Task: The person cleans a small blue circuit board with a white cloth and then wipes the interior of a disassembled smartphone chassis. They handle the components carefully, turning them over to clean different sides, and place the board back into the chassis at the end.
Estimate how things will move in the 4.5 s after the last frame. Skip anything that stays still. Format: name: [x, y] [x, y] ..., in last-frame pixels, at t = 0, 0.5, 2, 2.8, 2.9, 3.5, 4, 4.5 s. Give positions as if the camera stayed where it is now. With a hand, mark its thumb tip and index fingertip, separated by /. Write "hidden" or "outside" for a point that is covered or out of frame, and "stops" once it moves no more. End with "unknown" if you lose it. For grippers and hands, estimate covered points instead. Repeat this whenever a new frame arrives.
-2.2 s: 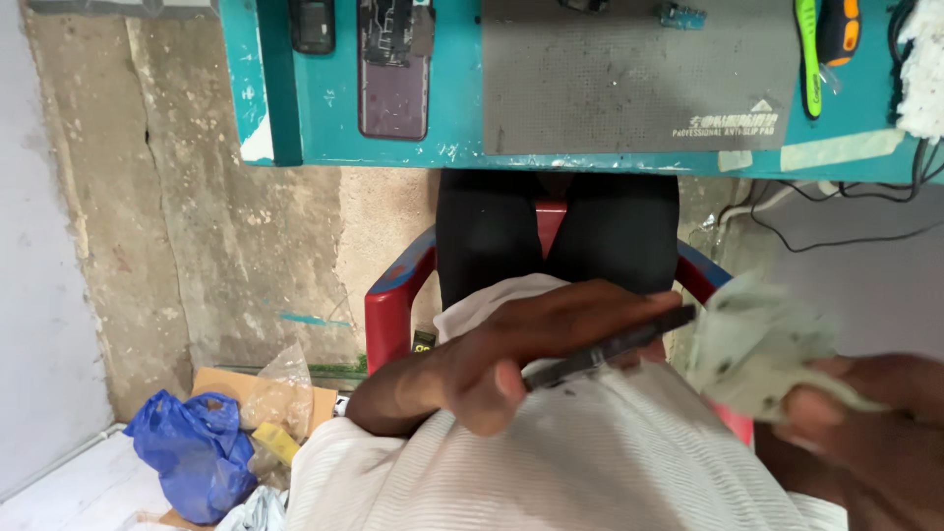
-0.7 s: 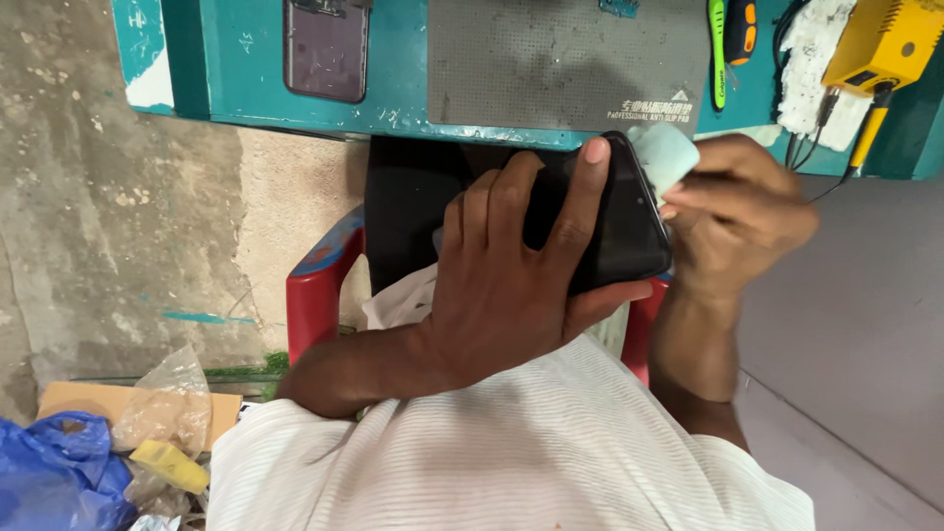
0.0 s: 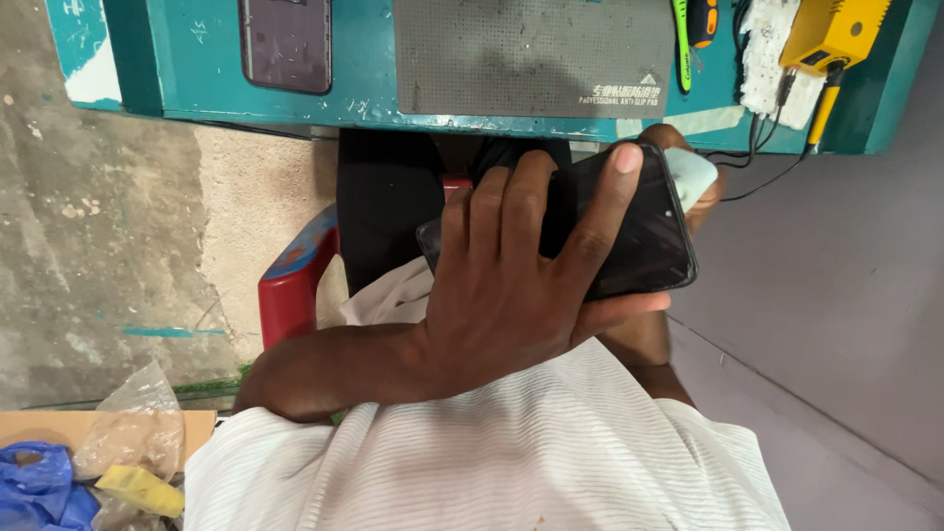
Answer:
black smartphone chassis: [568, 229] [558, 233] [559, 255] [552, 252] [553, 256] [528, 217] [544, 243] [561, 243]
whitish cleaning cloth: [689, 177] [696, 169] [705, 196] [702, 188] [699, 194] [729, 206] [717, 125] [742, 194]
left hand: [666, 310]/[631, 167] [665, 314]/[623, 167] [668, 342]/[630, 185] [653, 339]/[617, 182] [654, 341]/[618, 185] [475, 215]/[562, 188] [457, 180]/[589, 213] [468, 190]/[597, 217]
right hand: [640, 222]/[679, 197] [650, 215]/[687, 187] [653, 222]/[685, 196] [673, 228]/[692, 210] [687, 229]/[687, 216] [747, 158]/[719, 151] [733, 144]/[719, 146] [701, 208]/[724, 189]

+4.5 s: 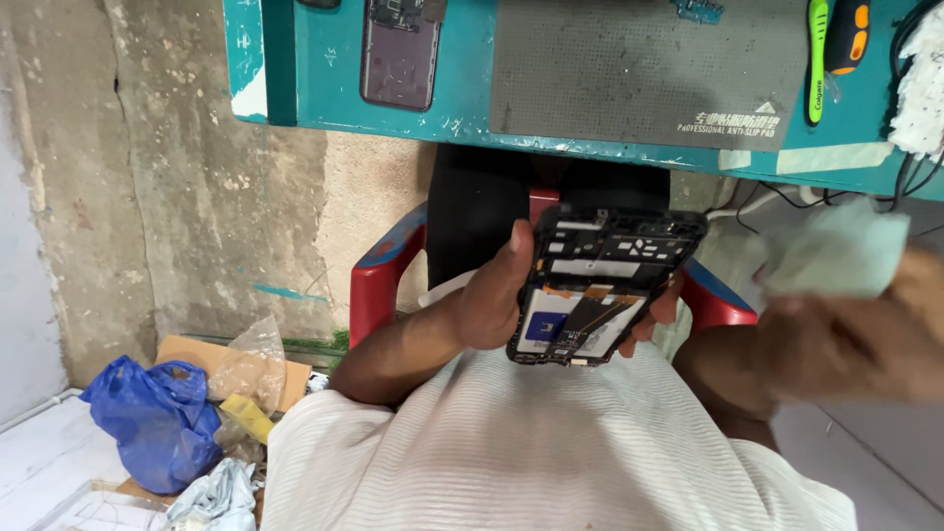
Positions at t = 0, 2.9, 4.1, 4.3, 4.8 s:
black smartphone chassis: [602, 283] [572, 243] [576, 250] stops
green and black toothbrush: [817, 56] [835, 36] [762, 137] [785, 138] [693, 252]
left hand: [511, 223]/[649, 260] [523, 162]/[634, 217] [532, 175]/[627, 227] [528, 178]/[626, 230] [520, 185]/[623, 228]
right hand: [779, 263]/[811, 245] [863, 6]/[862, 13] [700, 167]/[660, 152] [690, 168]/[662, 151] [762, 265]/[737, 235]

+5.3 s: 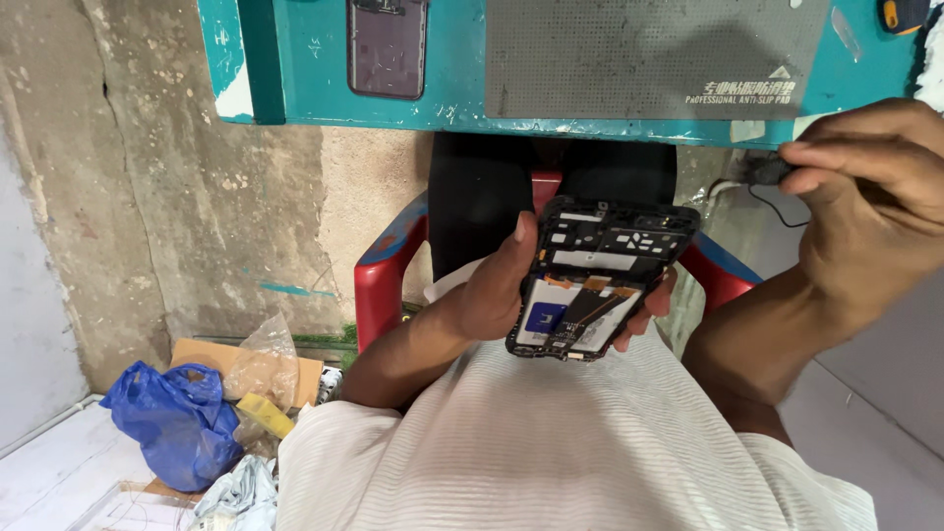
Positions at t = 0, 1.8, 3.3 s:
black smartphone chassis: [597, 277] [531, 266] [541, 273]
left hand: [516, 217]/[645, 247] [452, 207]/[597, 222] [461, 212]/[606, 228]
right hand: [778, 165]/[800, 158] outside unknown

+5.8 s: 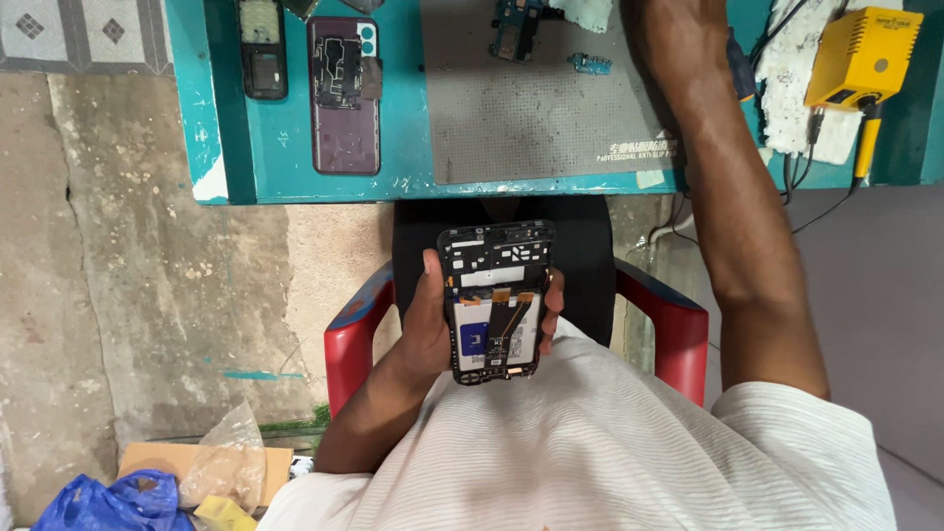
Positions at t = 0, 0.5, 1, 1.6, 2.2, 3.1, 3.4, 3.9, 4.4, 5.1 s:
black smartphone chassis: [496, 301] [497, 275] [543, 228] [539, 254] [528, 254] [533, 256] [539, 257] [542, 249] [550, 234] [567, 255]
whitish cleaning cloth: [586, 12] [629, 21] [596, 193] [617, 207] [612, 212] [616, 207] [630, 209] [639, 228] [589, 233] [623, 252]
metal tweezers: hidden hidden [627, 179] [635, 223] [630, 258] [621, 244] hidden hidden hidden hidden
left hand: [423, 252]/[545, 257] [425, 226]/[548, 224] [485, 216]/[568, 147] [473, 215]/[584, 220] [459, 209]/[577, 221] [467, 210]/[577, 227] [477, 207]/[584, 228] [493, 214]/[579, 217] [519, 239]/[569, 214] [596, 327]/[555, 208]

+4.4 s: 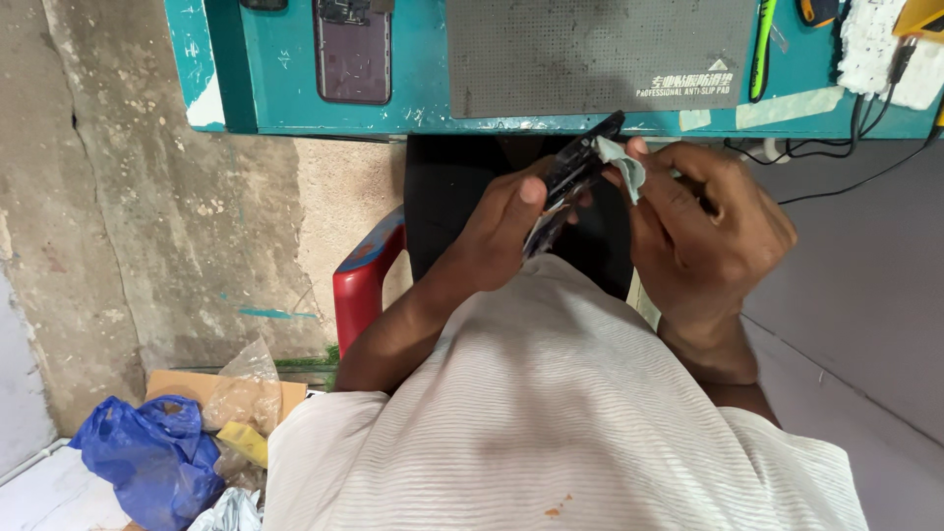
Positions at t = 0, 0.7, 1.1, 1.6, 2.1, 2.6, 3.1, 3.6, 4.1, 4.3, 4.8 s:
black smartphone chassis: [568, 180] [586, 202] [563, 213] [565, 213] [533, 215] [520, 213] [520, 194] [514, 203] [519, 208] [524, 207] [533, 211]
whitish cleaning cloth: [622, 165] [683, 198] [686, 195] [670, 178] [611, 157] [597, 142] [589, 170] [576, 165] [559, 167] [561, 163] [570, 185]
left hand: [533, 183]/[590, 158] [613, 285]/[577, 145] [615, 296]/[579, 153] [613, 295]/[585, 145] [525, 179]/[574, 193] [497, 164]/[571, 187] [486, 182]/[546, 170] [448, 162]/[556, 172] [462, 167]/[556, 182] [471, 169]/[555, 188] [510, 211]/[551, 159]
right hand: [615, 167]/[635, 150] [642, 190]/[661, 180] [659, 203]/[652, 197] [648, 204]/[656, 204] [606, 171]/[632, 169] [588, 167]/[616, 170] [584, 160]/[577, 151] [592, 173]/[600, 175] [575, 179]/[582, 176] [577, 176]/[583, 170] [606, 187]/[595, 185]

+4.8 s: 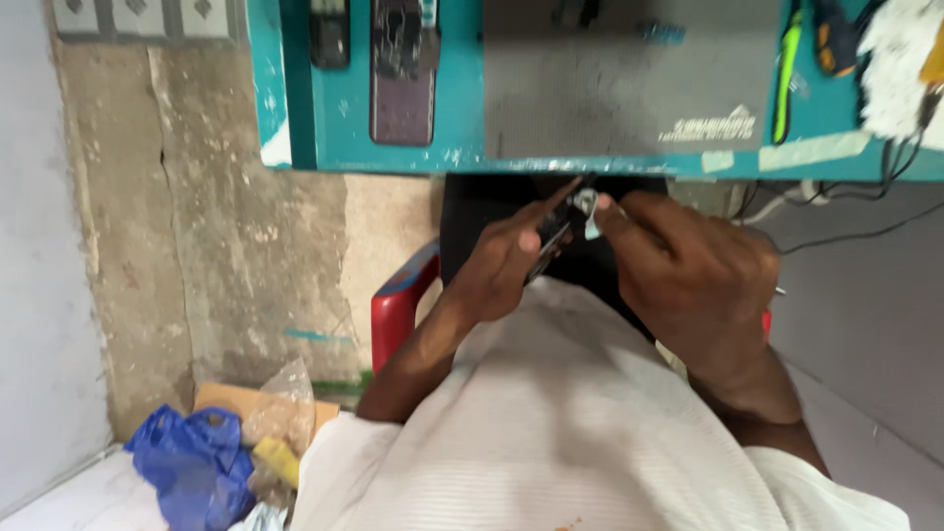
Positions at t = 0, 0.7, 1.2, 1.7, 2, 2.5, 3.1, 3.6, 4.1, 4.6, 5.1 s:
black smartphone chassis: [555, 236] [572, 219] [570, 203] [574, 208] [579, 218] [580, 216] [578, 212] [534, 210] [551, 236] [561, 260] [632, 378]
whitish cleaning cloth: [587, 211] [611, 211] [616, 198] [626, 192] [642, 215] [662, 210] [660, 232] [778, 233] [749, 224] [743, 221] [736, 220]
metal tweezers: hidden hidden hidden hidden hidden hidden hidden [787, 233] [759, 218] [751, 215] [743, 213]
left hand: [532, 234]/[573, 191] [542, 255]/[572, 175] [566, 259]/[559, 151] [590, 271]/[557, 161] [604, 287]/[563, 160] [609, 290]/[565, 155] [601, 282]/[573, 148] [457, 172]/[582, 156] [470, 188]/[607, 185] [474, 221]/[612, 244] [500, 345]/[658, 354]
right hand: [620, 213]/[610, 211] [631, 225]/[636, 230] [641, 191]/[638, 196] [623, 205]/[643, 208] [624, 209]/[643, 209] [628, 204]/[658, 215] [648, 203]/[624, 196] [794, 231]/[769, 217] [759, 207]/[742, 196] [747, 205]/[736, 194] [742, 205]/[728, 194]

